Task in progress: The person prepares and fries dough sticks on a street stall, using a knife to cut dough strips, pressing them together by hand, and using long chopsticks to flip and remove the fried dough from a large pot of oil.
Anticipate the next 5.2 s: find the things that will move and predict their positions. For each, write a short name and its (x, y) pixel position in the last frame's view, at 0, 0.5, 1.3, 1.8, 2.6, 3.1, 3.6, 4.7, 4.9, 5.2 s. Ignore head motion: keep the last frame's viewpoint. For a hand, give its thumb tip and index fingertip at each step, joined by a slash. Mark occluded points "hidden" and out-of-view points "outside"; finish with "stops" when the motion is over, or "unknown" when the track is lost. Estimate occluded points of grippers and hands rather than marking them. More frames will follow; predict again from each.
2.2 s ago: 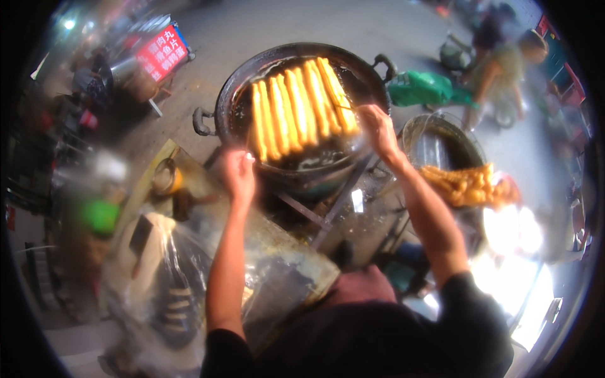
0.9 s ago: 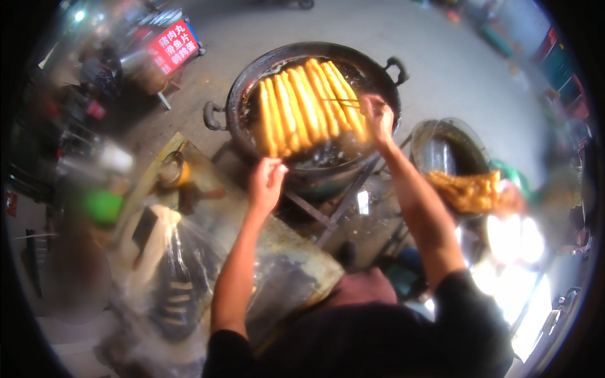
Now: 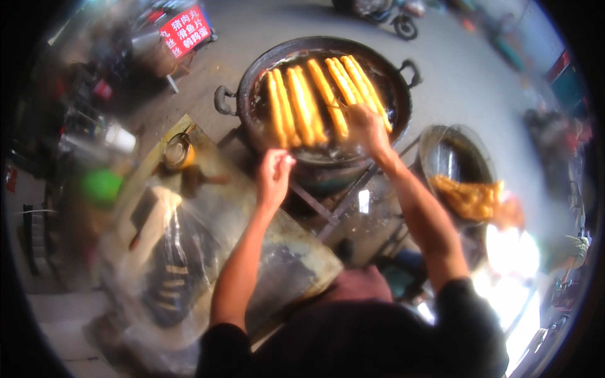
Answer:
batch of long fried dough sticks: (325, 100) (326, 100) (328, 101) (331, 99) (327, 104) (330, 103) (344, 102) (325, 105) (333, 107) (330, 104)
long dark chopsticks: (340, 107) (334, 109) (317, 117) (336, 130) (384, 104) (390, 113) (397, 104) (378, 107) (389, 113) (384, 123)
long dark chopstick: (287, 148) (285, 132) hidden hidden (277, 138) (282, 136) (288, 134) (260, 133) stops
left hand: (289, 158)/(288, 155) (291, 139)/(292, 141) (273, 134)/(272, 135) (276, 140)/(276, 141) (281, 156)/(281, 150) (285, 151)/(280, 145) (284, 146)/(284, 147) (247, 126)/(249, 123) (253, 121)/(253, 120) (245, 119)/(245, 117)
right hand: (352, 113)/(351, 110) (350, 110)/(347, 106) (328, 123)/(323, 118) (337, 130)/(333, 125) (404, 114)/(401, 110) (410, 121)/(408, 118) (412, 117)/(411, 113) (379, 124)/(377, 122) (383, 125)/(385, 125) (387, 121)/(382, 125)

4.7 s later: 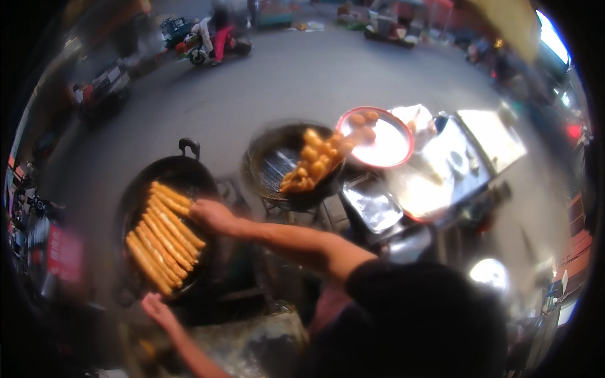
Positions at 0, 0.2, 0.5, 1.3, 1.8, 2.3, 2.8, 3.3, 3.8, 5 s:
long dark chopsticks: (184, 207) (194, 202) (199, 211) (191, 208) (187, 213) (188, 210) (185, 210) (187, 208) (179, 220) (174, 240)
left hand: (150, 296)/(150, 293) (150, 289)/(151, 288) (147, 292)/(146, 290) (152, 295)/(153, 292) (155, 297)/(155, 295) (159, 296)/(158, 295) (163, 301)/(165, 301) (160, 296)/(161, 296) (170, 289)/(168, 287) (174, 290)/(171, 287)
right hand: (197, 216)/(195, 216) (199, 213)/(200, 211) (198, 208)/(200, 213) (200, 200)/(200, 201) (200, 198)/(201, 198) (195, 204)/(196, 207) (196, 208)/(196, 212) (198, 199)/(196, 198) (192, 215)/(188, 214) (185, 237)/(181, 240)

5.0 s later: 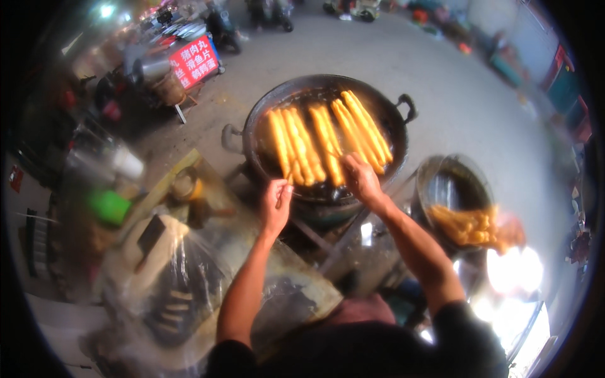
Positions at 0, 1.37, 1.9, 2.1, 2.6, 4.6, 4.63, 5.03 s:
long dark chopsticks: (338, 157) (320, 144) (367, 123) (383, 121) (384, 127) (370, 140) (369, 142) (365, 136)
long dark chopstick: (288, 176) hidden (279, 158) (298, 166) (306, 167) (290, 151) (290, 152) (296, 162)
left hand: (289, 187)/(288, 182) (272, 167)/(272, 168) (280, 169)/(279, 168) (298, 174)/(298, 170) (304, 182)/(303, 180) (287, 167)/(287, 161) (287, 168)/(287, 163) (296, 171)/(296, 167)
right hand: (349, 165)/(345, 164) (334, 155)/(334, 152) (389, 131)/(386, 128) (405, 125)/(405, 126) (402, 131)/(401, 130) (386, 142)/(384, 141) (383, 144)/(381, 143) (378, 143)/(377, 141)

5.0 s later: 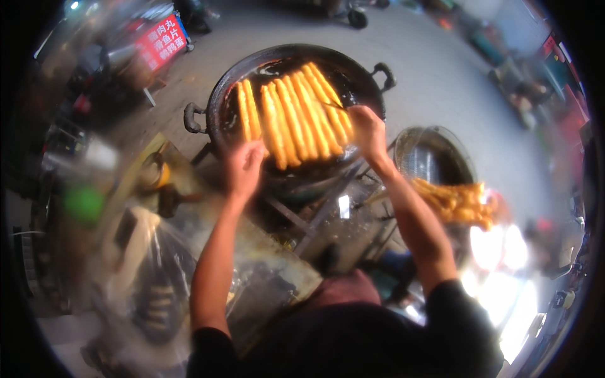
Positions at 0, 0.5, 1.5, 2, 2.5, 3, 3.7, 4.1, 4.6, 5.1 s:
long dark chopsticks: (337, 107) (327, 117) (304, 132) (295, 127) (285, 138) (324, 118) (346, 96) (334, 87) (338, 84) (344, 83)
long dark chopstick: (261, 138) (269, 136) (254, 143) (253, 136) hidden hidden (255, 131) (252, 128) (248, 125) (245, 122)
left hand: (261, 148)/(262, 143) (264, 150)/(267, 149) (258, 153)/(254, 150) (259, 147)/(258, 145) (241, 147)/(242, 145) (254, 150)/(254, 146) (252, 144)/(252, 140) (247, 137)/(244, 137) (257, 129)/(254, 131) (235, 123)/(237, 125)
right hand: (352, 114)/(351, 111) (337, 124)/(337, 121) (313, 142)/(313, 141) (307, 136)/(301, 131) (294, 146)/(287, 139) (342, 121)/(341, 117) (361, 98)/(359, 95) (351, 89)/(348, 87) (357, 80)/(354, 80) (372, 78)/(368, 79)

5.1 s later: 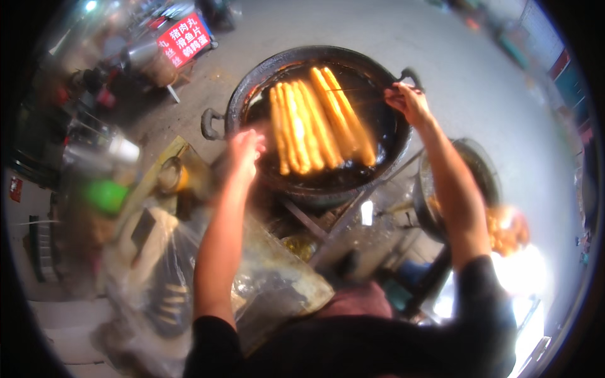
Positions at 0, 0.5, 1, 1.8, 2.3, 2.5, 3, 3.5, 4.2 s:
batch of long fried dough sticks: (320, 123) (316, 122) (310, 120) (303, 117) (301, 114) (302, 113) (308, 108) (305, 92) (302, 90)
long dark chopsticks: (369, 90) (359, 91) (352, 93) (343, 92) (332, 90) (327, 89) (327, 86) (325, 80) (321, 81)
long dark chopstick: (264, 130) (258, 128) (257, 118) (255, 110) (258, 107) (258, 109) (260, 108) (250, 95) (244, 97)
left hand: (253, 131)/(256, 133) (241, 128)/(245, 131) (242, 120)/(246, 123) (239, 113)/(243, 116) (247, 105)/(250, 108) (241, 107)/(246, 110) (237, 111)/(246, 113) (232, 104)/(241, 106) (214, 107)/(222, 107)
right hand: (398, 85)/(394, 85) (394, 90)/(390, 90) (386, 90)/(381, 91) (376, 89)/(369, 91) (363, 89)/(357, 91) (355, 88)/(349, 90) (361, 83)/(354, 85) (370, 75)/(362, 76) (360, 73)/(355, 75)

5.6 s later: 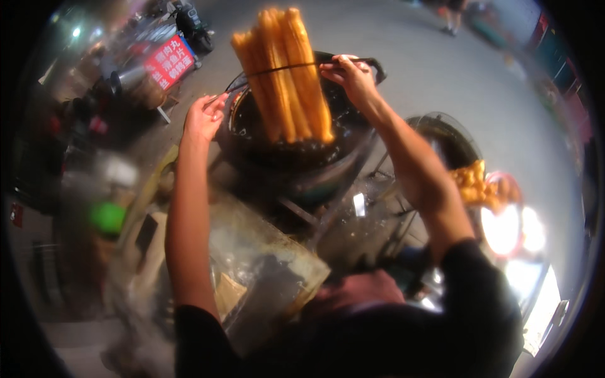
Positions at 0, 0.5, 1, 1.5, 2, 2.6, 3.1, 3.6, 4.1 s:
batch of long fried dough sticks: (284, 77) (284, 78) (284, 77) (284, 75) (290, 83) (380, 32) (463, 106) (461, 132) (461, 131)
long dark chopsticks: (304, 65) (305, 65) (304, 66) (301, 66) (311, 72) (416, 26) (480, 113) (486, 145) (505, 158)
long dark chopstick: (233, 88) (234, 91) (234, 90) (231, 92) (234, 94) (304, 18) (427, 93) hidden hidden
left hand: (210, 96)/(213, 97) (213, 96)/(216, 99) (212, 97)/(216, 98) (214, 96)/(220, 97) (208, 100)/(213, 100) (272, 15)/(274, 16) (414, 88)/(415, 90) (429, 117)/(429, 116) (428, 117)/(426, 115)
right hand: (343, 57)/(335, 59) (343, 57)/(335, 58) (343, 57)/(336, 59) (344, 58)/(338, 61) (343, 63)/(338, 67) (449, 37)/(440, 35) (504, 125)/(499, 122) (501, 150)/(496, 148) (522, 164)/(518, 163)

